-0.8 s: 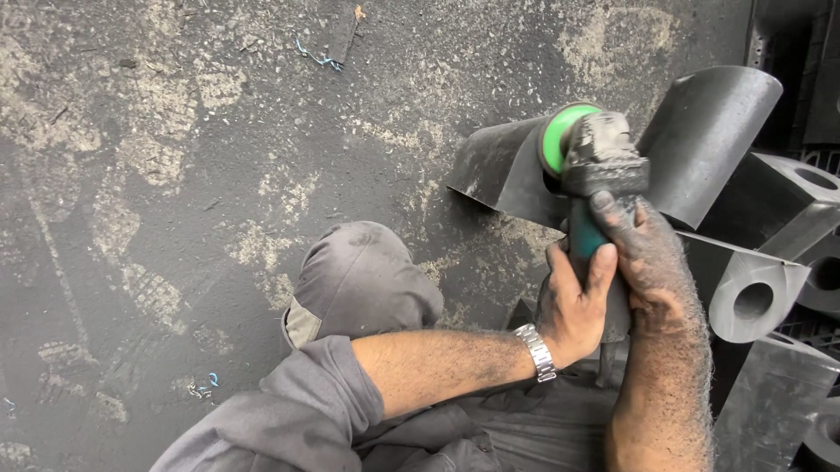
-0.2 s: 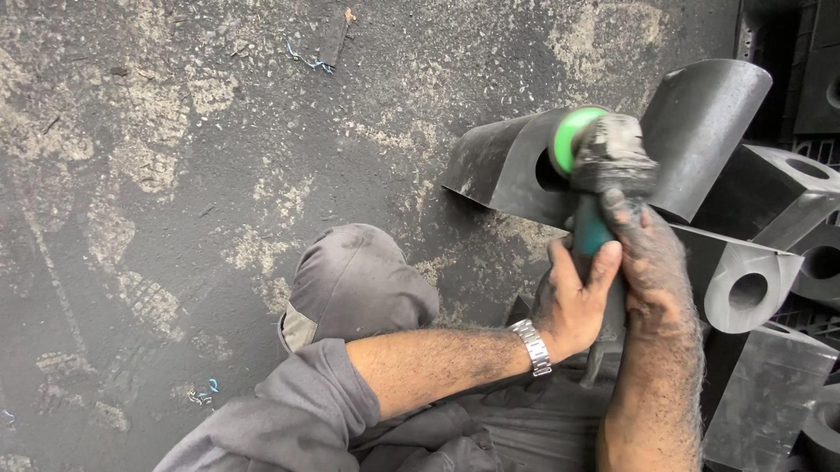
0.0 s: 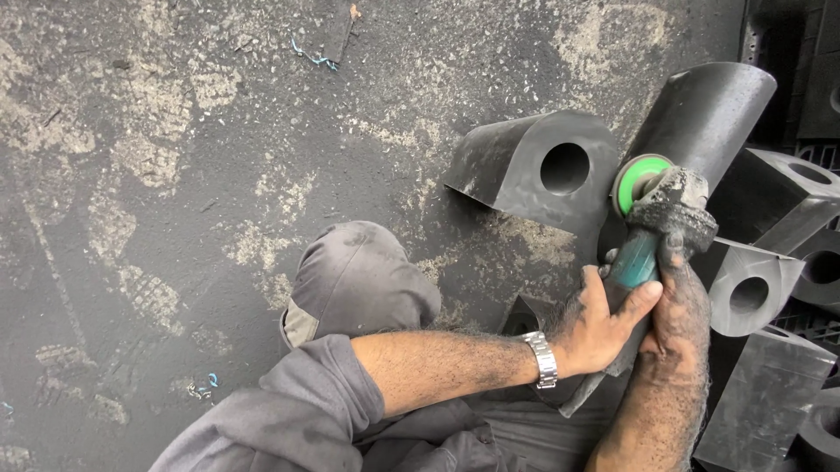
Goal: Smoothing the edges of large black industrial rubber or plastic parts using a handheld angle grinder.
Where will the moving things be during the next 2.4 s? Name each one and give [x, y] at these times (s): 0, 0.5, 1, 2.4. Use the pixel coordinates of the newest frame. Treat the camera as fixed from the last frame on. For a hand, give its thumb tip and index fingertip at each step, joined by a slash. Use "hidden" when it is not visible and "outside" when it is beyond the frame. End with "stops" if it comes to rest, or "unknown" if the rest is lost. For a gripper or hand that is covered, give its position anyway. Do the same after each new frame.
teal angle grinder with green disc: [655, 233] [627, 246] [615, 260] [575, 273]
left hand: [651, 288]/[595, 269] [624, 302]/[581, 293] [612, 328]/[561, 305] [582, 332]/[535, 319]
right hand: [669, 235]/[635, 238] [636, 252]/[610, 249] [619, 278]/[595, 271] [565, 289]/[567, 264]

